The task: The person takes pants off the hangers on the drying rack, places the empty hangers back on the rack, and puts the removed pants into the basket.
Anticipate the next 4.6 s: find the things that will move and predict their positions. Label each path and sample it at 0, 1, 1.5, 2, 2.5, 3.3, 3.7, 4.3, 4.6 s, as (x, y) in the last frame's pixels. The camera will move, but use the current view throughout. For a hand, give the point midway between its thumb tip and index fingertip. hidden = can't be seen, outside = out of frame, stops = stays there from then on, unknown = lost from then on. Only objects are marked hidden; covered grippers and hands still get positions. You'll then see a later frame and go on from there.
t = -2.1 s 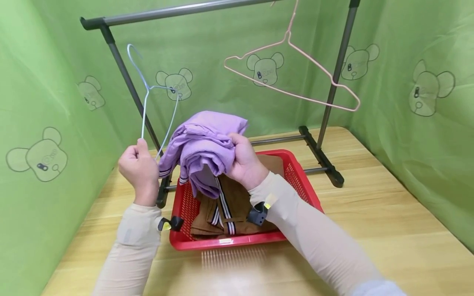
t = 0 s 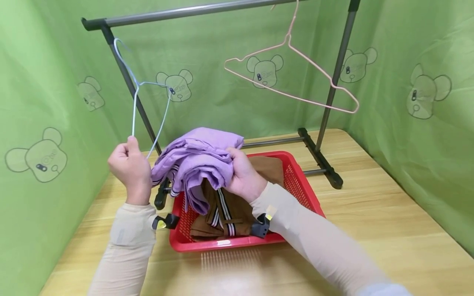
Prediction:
purple pants: (200, 164) (214, 170) (220, 174) (228, 177) (236, 183) (236, 187) (236, 189) (235, 190) (234, 193)
light blue wire hanger: (147, 103) (149, 107) (150, 110) (151, 111) (153, 110) (156, 112) stops
left hand: (148, 145) (151, 147) (152, 148) (153, 147) (155, 147) (159, 147) stops
right hand: (229, 152) (253, 155) (263, 161) (270, 169) (280, 176) (273, 184) (275, 186) (273, 187) (271, 186)

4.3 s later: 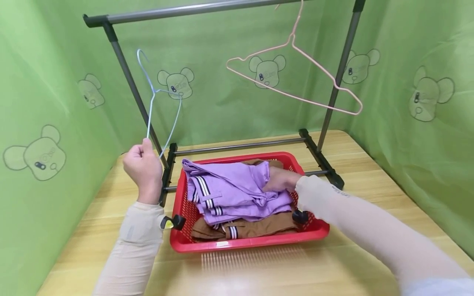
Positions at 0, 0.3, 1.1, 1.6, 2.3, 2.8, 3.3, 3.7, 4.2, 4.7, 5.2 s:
light blue wire hanger: (161, 109) (160, 107) (162, 108) (161, 107) (159, 106) (158, 102) (160, 93) (157, 86) (157, 74) (160, 67) hidden
left hand: (163, 146) (161, 145) (162, 146) (161, 146) (158, 146) (158, 145) (158, 139) (155, 134) (155, 125) (157, 114) unknown
right hand: (274, 188) (272, 186) (279, 187) (282, 176) (282, 172) (289, 170) (301, 167) (308, 167) (315, 169) (317, 171) unknown

